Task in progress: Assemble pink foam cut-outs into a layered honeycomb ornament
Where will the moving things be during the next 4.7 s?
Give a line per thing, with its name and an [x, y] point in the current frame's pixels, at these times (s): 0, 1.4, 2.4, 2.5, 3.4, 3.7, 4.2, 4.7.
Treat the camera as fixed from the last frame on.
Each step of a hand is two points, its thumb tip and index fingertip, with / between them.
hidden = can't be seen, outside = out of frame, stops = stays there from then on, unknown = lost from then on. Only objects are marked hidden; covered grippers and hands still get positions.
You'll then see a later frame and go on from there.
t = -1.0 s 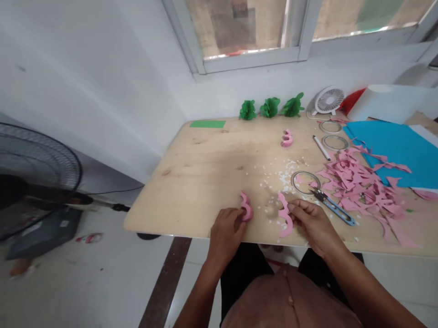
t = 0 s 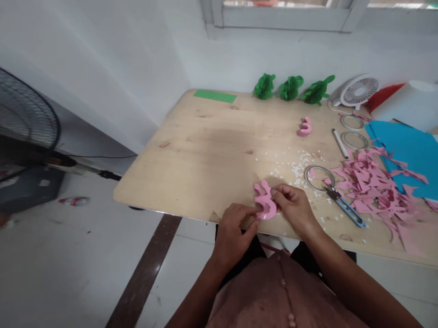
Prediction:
thin pink wavy cut-out: [268, 200] [261, 201] stops
left hand: [256, 221]/[262, 214] [255, 219]/[261, 216] [254, 218]/[260, 216] [254, 218]/[260, 216] [254, 219]/[259, 217] [253, 219]/[258, 217] [253, 222]/[256, 211] [254, 204]/[255, 200]
right hand: [270, 191]/[270, 200] [266, 195]/[263, 199] stops

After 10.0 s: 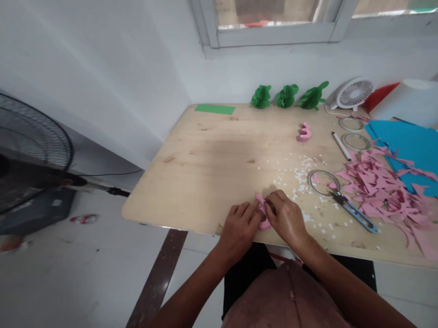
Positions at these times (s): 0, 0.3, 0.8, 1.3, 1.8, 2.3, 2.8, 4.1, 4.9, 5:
pink layered honeycomb ornament: [263, 213] [263, 213] [265, 213] [264, 213] [287, 221] [313, 244] [339, 271] [371, 290] [359, 246] [360, 244]
left hand: [260, 221]/[264, 216] [260, 221]/[263, 216] [253, 220]/[261, 212] [259, 215]/[260, 210] [280, 222]/[282, 216] [301, 242]/[307, 234] [337, 273]/[330, 255] [370, 285]/[356, 272] [345, 239]/[346, 240] [344, 238]/[348, 241]
right hand: [267, 203]/[265, 204] [267, 204]/[264, 205] [273, 203]/[269, 201] [270, 206]/[264, 207] [294, 210]/[281, 203] [321, 240]/[303, 230] [344, 261]/[328, 258] [390, 270]/[364, 263] [368, 227]/[358, 229] [375, 228]/[361, 229]

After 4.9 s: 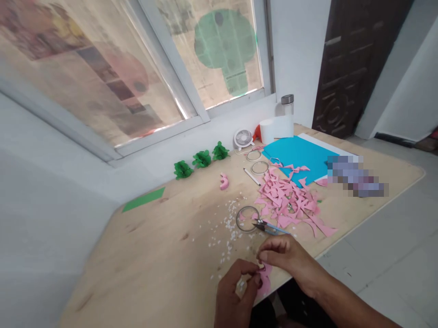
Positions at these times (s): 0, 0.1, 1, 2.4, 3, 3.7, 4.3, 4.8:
pink layered honeycomb ornament: [264, 277] [263, 275] [253, 241] [221, 261] [216, 287] [217, 284] [210, 292] [186, 318]
stack of pink wavy cut-outs: [224, 182] [224, 182] [224, 182] [276, 249] [267, 256] [260, 255] [258, 260] [247, 273]
left hand: [258, 276]/[260, 276] [256, 276]/[261, 276] [250, 239]/[248, 237] [223, 281]/[221, 272] [217, 317]/[218, 294] [213, 297]/[216, 280] [205, 297]/[207, 285] [183, 302]/[188, 285]
right hand: [257, 256]/[258, 259] [258, 255]/[258, 259] [253, 240]/[254, 249] [266, 250]/[260, 242] [246, 275]/[246, 272] [233, 281]/[235, 277] [232, 281]/[235, 283] [225, 287]/[232, 298]

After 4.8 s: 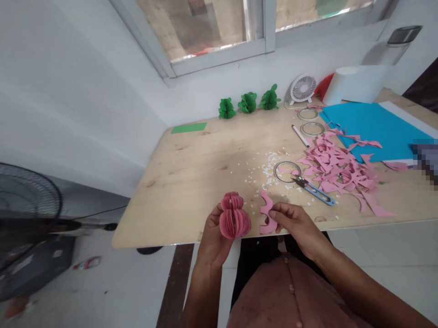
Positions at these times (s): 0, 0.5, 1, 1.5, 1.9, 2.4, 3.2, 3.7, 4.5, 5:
pink layered honeycomb ornament: [233, 217] [244, 222] [262, 227] [256, 226] [257, 228] [244, 224] [234, 213] [238, 214] [247, 215] [244, 214]
stack of pink wavy cut-outs: [268, 213] [265, 210] [264, 205] [265, 210] [264, 208] [264, 212] [256, 211] [257, 211] [261, 216] [261, 216]
left hand: [234, 206]/[234, 198] [247, 221]/[238, 215] [260, 234]/[256, 228] [255, 232]/[249, 223] [256, 234]/[250, 224] [246, 229]/[237, 218] [231, 206]/[235, 198] [236, 208]/[240, 200] [247, 209]/[249, 202] [243, 208]/[242, 204]
right hand: [267, 211]/[270, 221] [267, 212]/[265, 220] [264, 219]/[259, 221] [266, 219]/[259, 218] [266, 218]/[264, 213] [266, 215]/[266, 202] [260, 214]/[255, 201] [261, 213]/[256, 201] [262, 215]/[259, 209] [264, 216]/[260, 209]

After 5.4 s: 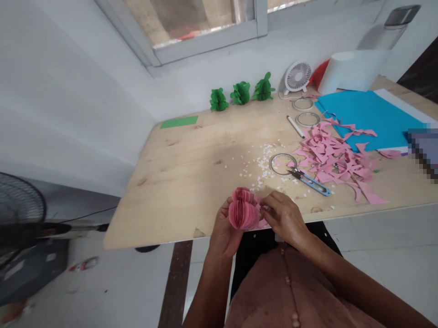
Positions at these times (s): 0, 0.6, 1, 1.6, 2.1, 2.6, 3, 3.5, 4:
pink layered honeycomb ornament: [244, 210] [251, 208] [245, 210] [257, 216] [260, 208] [255, 205] [259, 206] [265, 207] [265, 208]
stack of pink wavy cut-outs: [261, 215] [262, 213] [264, 212] [270, 225] [270, 205] [269, 202] [267, 205] [277, 208] [279, 209]
left hand: [243, 203]/[245, 196] [250, 203]/[249, 197] [244, 204]/[243, 197] [257, 230]/[259, 218] [255, 213]/[258, 205] [250, 211]/[252, 203] [253, 213]/[257, 206] [262, 215]/[268, 210] [262, 216]/[269, 211]
right hand: [264, 208]/[260, 209] [264, 210]/[259, 209] [273, 203]/[266, 203] [271, 224]/[267, 222] [271, 207]/[271, 203] [271, 204]/[271, 199] [269, 207]/[266, 202] [279, 212]/[275, 205] [280, 214]/[277, 206]

